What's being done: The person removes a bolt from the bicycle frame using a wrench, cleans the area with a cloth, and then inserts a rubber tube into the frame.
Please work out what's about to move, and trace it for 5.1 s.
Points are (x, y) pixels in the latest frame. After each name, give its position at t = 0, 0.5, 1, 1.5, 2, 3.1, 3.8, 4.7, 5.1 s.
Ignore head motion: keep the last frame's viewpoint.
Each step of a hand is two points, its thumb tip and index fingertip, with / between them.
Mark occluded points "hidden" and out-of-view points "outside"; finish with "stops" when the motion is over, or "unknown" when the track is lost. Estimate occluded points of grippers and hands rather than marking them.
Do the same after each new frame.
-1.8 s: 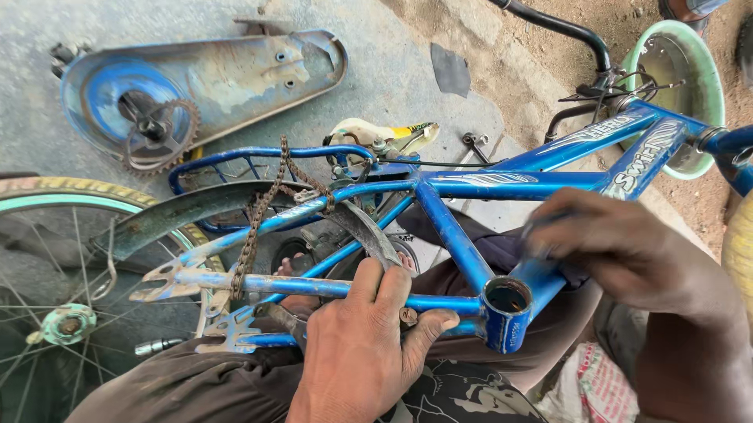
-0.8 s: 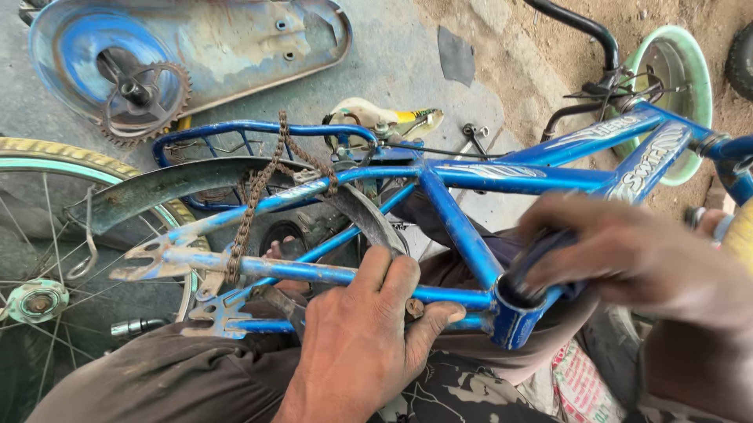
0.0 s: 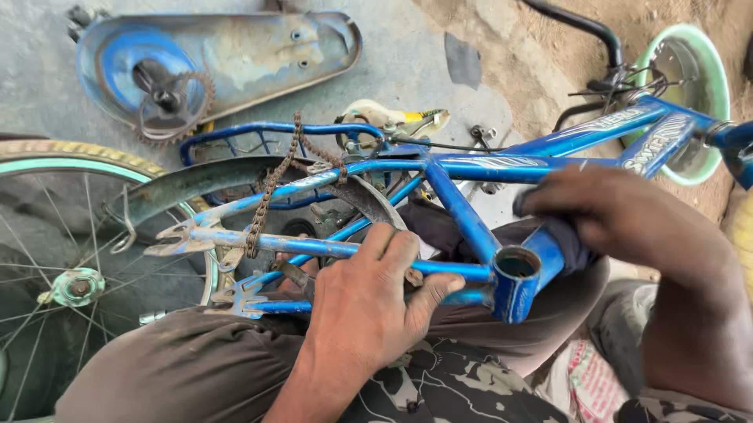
blue bicycle frame: (459, 206) (524, 133) (527, 119) (538, 118) (532, 107) hidden (506, 140) (567, 66) (570, 106)
dark navy cloth: (559, 233) (639, 250) (551, 195) (515, 195) (530, 226) (577, 266) stops
dark metal axle spindle: hidden hidden hidden hidden hidden hidden (351, 204) (402, 212) (449, 220)
left hand: (458, 282)/(415, 256) (502, 105)/(443, 83) (519, 96)/(479, 61) (514, 102)/(479, 68) (503, 90)/(471, 63) (353, 206)/(344, 190) (334, 215)/(331, 207) (369, 223)/(364, 214) (442, 259)/(425, 246)
right hand: (590, 230)/(541, 208) (595, 253)/(692, 171) (518, 224)/(578, 151) (512, 208)/(548, 126) (552, 223)/(574, 143) unknown

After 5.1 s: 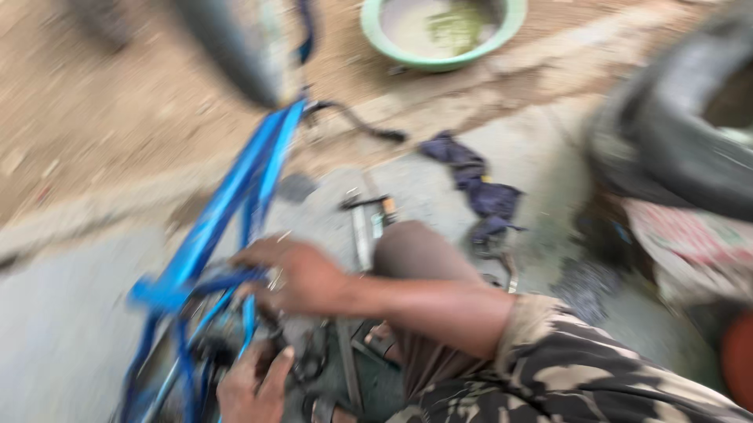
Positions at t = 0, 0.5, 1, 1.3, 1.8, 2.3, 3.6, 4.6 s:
blue bicycle frame: (224, 253) (262, 262) stops
dark metal axle spindle: (273, 335) (222, 348) (217, 341) (215, 342) (214, 350) (218, 347) (270, 339) (268, 347)
left hand: (289, 357)/(281, 358) (228, 360)/(225, 342) (224, 361)/(223, 339) (223, 361)/(220, 335) (220, 365)/(220, 346) (225, 363)/(228, 342) (254, 346)/(273, 330) (249, 351)/(272, 333)
right hand: (244, 297)/(234, 263) (279, 349)/(266, 320) (278, 348)/(264, 324) (277, 345)/(262, 331) (280, 351)/(263, 330) (282, 351)/(271, 334) (277, 326)/(254, 298) (282, 332)/(260, 297)

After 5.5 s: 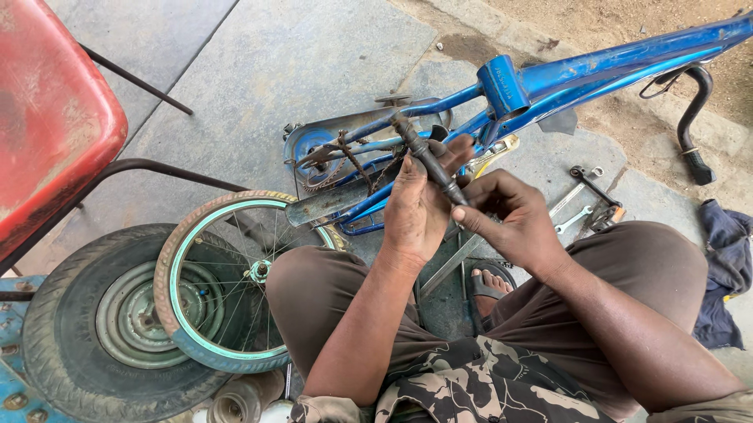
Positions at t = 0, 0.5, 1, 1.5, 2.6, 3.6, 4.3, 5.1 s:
dark metal axle spindle: (431, 162) (446, 160) (453, 167) (459, 173) (446, 165) (443, 165) (441, 160) (464, 167)
left hand: (410, 159)/(435, 151) (432, 167)/(438, 154) (448, 176)/(448, 159) (467, 187)/(464, 171) (436, 165)/(437, 163) (437, 163)/(438, 165) (432, 157)/(430, 154) (450, 162)/(455, 155)
right hand: (460, 216)/(469, 202) (481, 199)/(497, 182) (485, 194)/(495, 174) (492, 187)/(490, 171) (471, 204)/(473, 171) (465, 210)/(466, 187) (463, 196)/(467, 170) (533, 166)/(537, 159)

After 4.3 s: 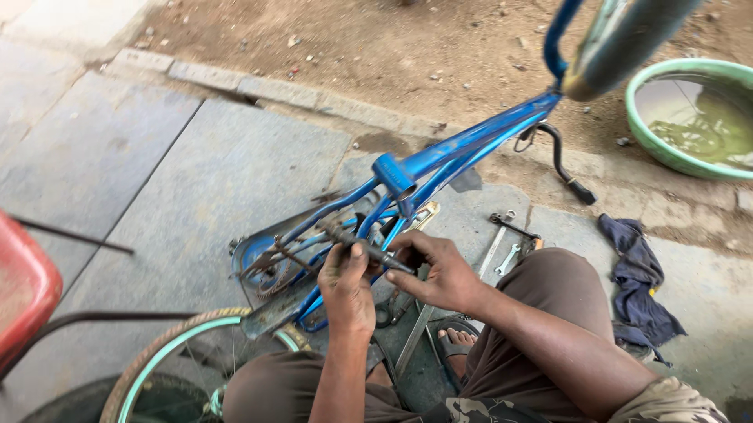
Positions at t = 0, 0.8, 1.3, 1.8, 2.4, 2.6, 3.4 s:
dark metal axle spindle: (367, 248) (386, 251) (381, 249) (380, 248) (437, 263) (438, 310) hidden
left hand: (358, 247)/(358, 245) (373, 249)/(377, 242) (384, 255)/(387, 246) (391, 254)/(390, 249) (440, 275)/(431, 272) (433, 305)/(429, 296) (438, 293)/(436, 288)
right hand: (392, 275)/(391, 253) (443, 239)/(445, 232) (422, 270)/(427, 245) (422, 266)/(427, 251) (467, 225)/(486, 219) (472, 224)/(487, 218) (477, 203)/(481, 213)

